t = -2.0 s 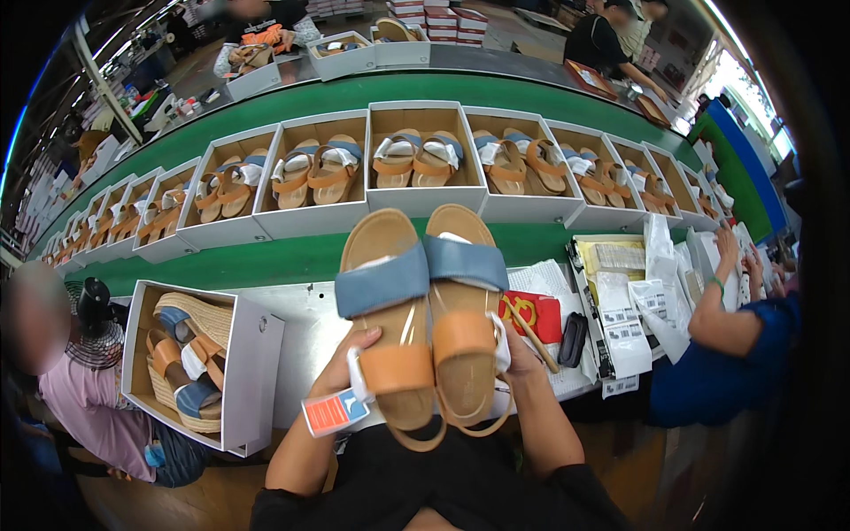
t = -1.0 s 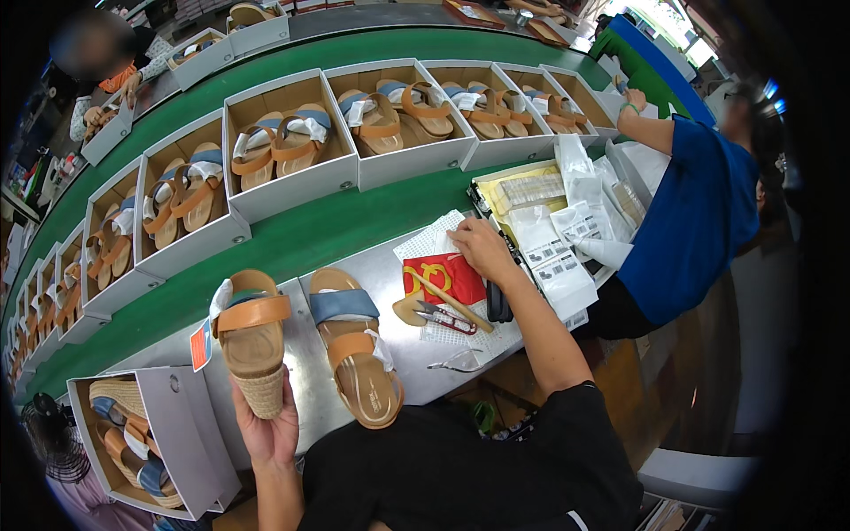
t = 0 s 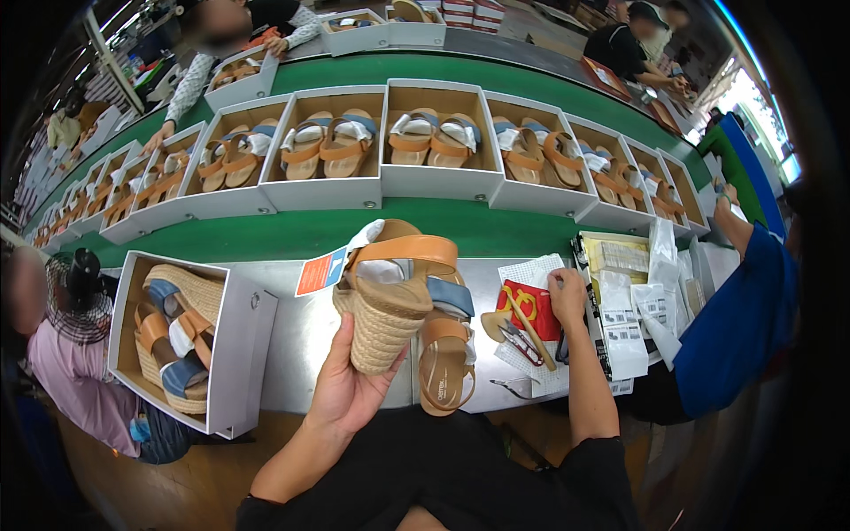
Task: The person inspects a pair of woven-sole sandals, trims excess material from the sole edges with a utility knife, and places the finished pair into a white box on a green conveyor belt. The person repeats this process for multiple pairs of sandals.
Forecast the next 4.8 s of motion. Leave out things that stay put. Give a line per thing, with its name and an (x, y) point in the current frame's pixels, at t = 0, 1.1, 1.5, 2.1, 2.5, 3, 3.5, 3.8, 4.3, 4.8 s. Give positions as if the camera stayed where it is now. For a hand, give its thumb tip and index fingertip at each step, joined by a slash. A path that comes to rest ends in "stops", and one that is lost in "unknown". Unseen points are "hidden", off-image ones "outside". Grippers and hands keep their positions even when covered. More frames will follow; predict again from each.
blue and tan wedge sandal with hang tag: (388, 295) (370, 305) (404, 323) (404, 323) (404, 323) (404, 323) (404, 323) (404, 323) (427, 322) (426, 275)
white shoebox: (685, 192) (685, 192) (685, 192) (685, 192) (685, 192) (685, 192) (627, 176) (636, 175) (666, 165) (638, 136)
white shoebox with sandals: (611, 179) (611, 179) (612, 169) (594, 165) (571, 157) (496, 152) stops
white shoebox with sandals: (538, 159) (538, 159) (538, 159) (510, 152) (477, 149) (384, 143) (394, 137) stops
left hand: (336, 316)/(375, 302) (344, 338)/(366, 326) (331, 324)/(333, 314) (363, 295)/(348, 271) (373, 294)/(357, 270) (361, 303)/(355, 279) (352, 298)/(353, 274) (351, 307)/(346, 290) (401, 354)/(404, 322) (407, 266)/(419, 268)
right hand: (552, 278)/(554, 278) (510, 276)/(513, 252) (593, 193)/(600, 185) (561, 171)/(562, 168) (534, 169)/(530, 163) (428, 166)/(427, 162) (617, 149)/(625, 146) (639, 194)/(653, 192) (662, 197)/(657, 197) (615, 211)/(603, 211)

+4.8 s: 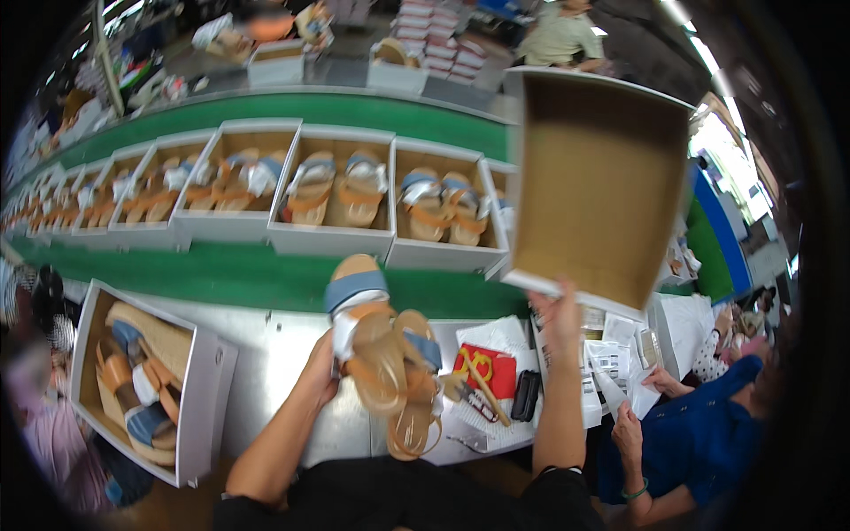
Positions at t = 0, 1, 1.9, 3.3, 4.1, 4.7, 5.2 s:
blue and tan wedge sandal with hang tag: (364, 332) (299, 273) (337, 277) (206, 97) (206, 97) (206, 97) hidden
blue and tan wedge sandal: (416, 385) (416, 385) (403, 208) (229, 87) (229, 87) (229, 87) hidden
white shoebox: (595, 192) (333, 204) (364, 224) (216, 96) stops
blue and tan wedge sandal with hang tag: (517, 229) (517, 229) (517, 229) (517, 229) (531, 229) (501, 201) (286, 372)
blue and tan wedge sandal: (543, 232) (543, 232) (543, 232) (543, 232) (552, 228) (559, 193) (341, 368)
left hand: (343, 325)/(356, 325) (273, 353)/(273, 295) (347, 359)/(300, 294) (348, 370)/(331, 348) (312, 357)/(306, 340) (345, 367)/(344, 345) (289, 418)/(275, 395)
right hand: (561, 275)/(549, 275) (436, 313)/(432, 307) (545, 255)/(577, 229) (290, 86)/(290, 94) (547, 235)/(553, 236) (544, 242)/(550, 236) (337, 416)/(335, 387)

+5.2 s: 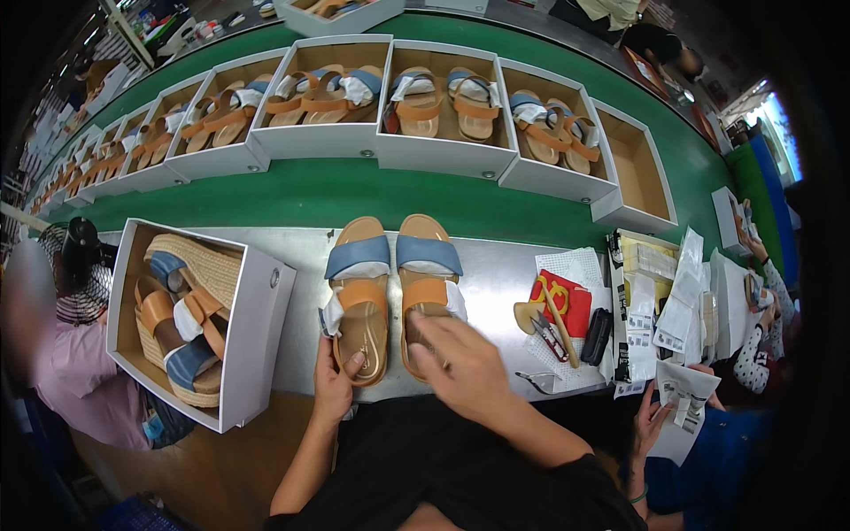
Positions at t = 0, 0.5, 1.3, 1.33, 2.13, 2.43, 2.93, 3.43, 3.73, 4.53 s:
blue and tan wedge sandal with hang tag: (357, 299) (360, 285) (395, 307) (395, 310) (392, 331) (382, 321) (394, 310) (376, 353) (384, 358) (366, 335)
blue and tan wedge sandal: (429, 292) (423, 281) (484, 309) (483, 312) (474, 329) (481, 326) (492, 312) (499, 356) (509, 358) (497, 332)
left hand: (361, 350)/(345, 324) (350, 308)/(353, 299) (395, 374)/(359, 317) (395, 374)/(360, 320) (378, 376)/(383, 356) (353, 340)/(388, 325) (353, 323)/(398, 305) (349, 354)/(389, 352) (345, 362)/(379, 360) (326, 349)/(350, 325)
right hand: (421, 348)/(420, 314) (429, 310)/(429, 297) (488, 361)/(510, 307) (486, 365)/(509, 312) (475, 375)/(484, 342) (498, 341)/(460, 324) (509, 325)/(462, 313) (499, 367)/(464, 352) (502, 376)/(469, 362) (518, 348)/(498, 323)

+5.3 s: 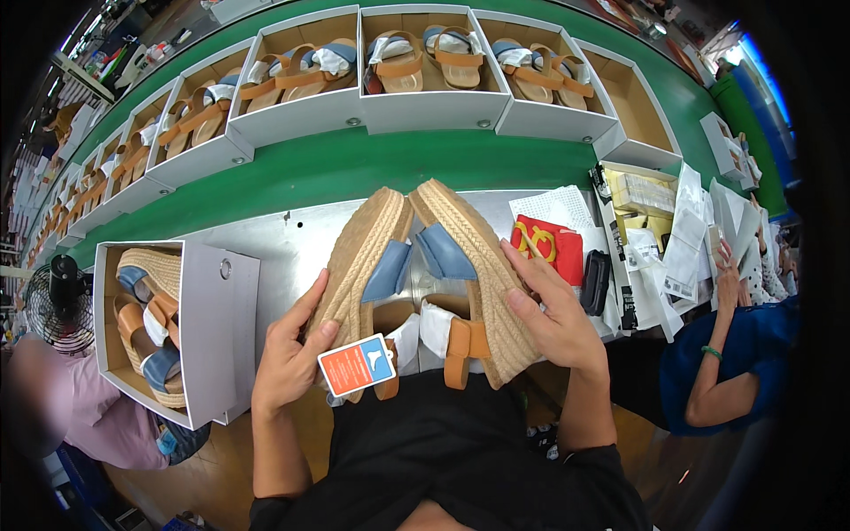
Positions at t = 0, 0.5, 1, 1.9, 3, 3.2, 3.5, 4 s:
blue and tan wedge sandal with hang tag: (365, 285) (292, 228) (362, 193) (366, 291) (306, 247) (293, 290) (307, 329) (283, 334)
blue and tan wedge sandal: (471, 281) (557, 212) (455, 183) (474, 282) (429, 278) stops
tan rubber cleaning pad: (506, 267) (506, 267) (506, 267) hidden (507, 259) (503, 253) (530, 223) (423, 254)
left hand: (332, 321)/(322, 273) (306, 269)/(245, 244) (337, 255)/(364, 223) (334, 334)/(346, 255) (303, 246)/(251, 193) (281, 272)/(247, 218) (286, 307)/(271, 249) (284, 333)/(251, 258)
right hand: (509, 295)/(504, 247) (540, 254)/(596, 223) (485, 244)/(448, 222) (492, 292)/(472, 245) (503, 266)/(525, 251) (505, 260)/(517, 251) (533, 224)/(535, 211) (416, 249)/(436, 206)

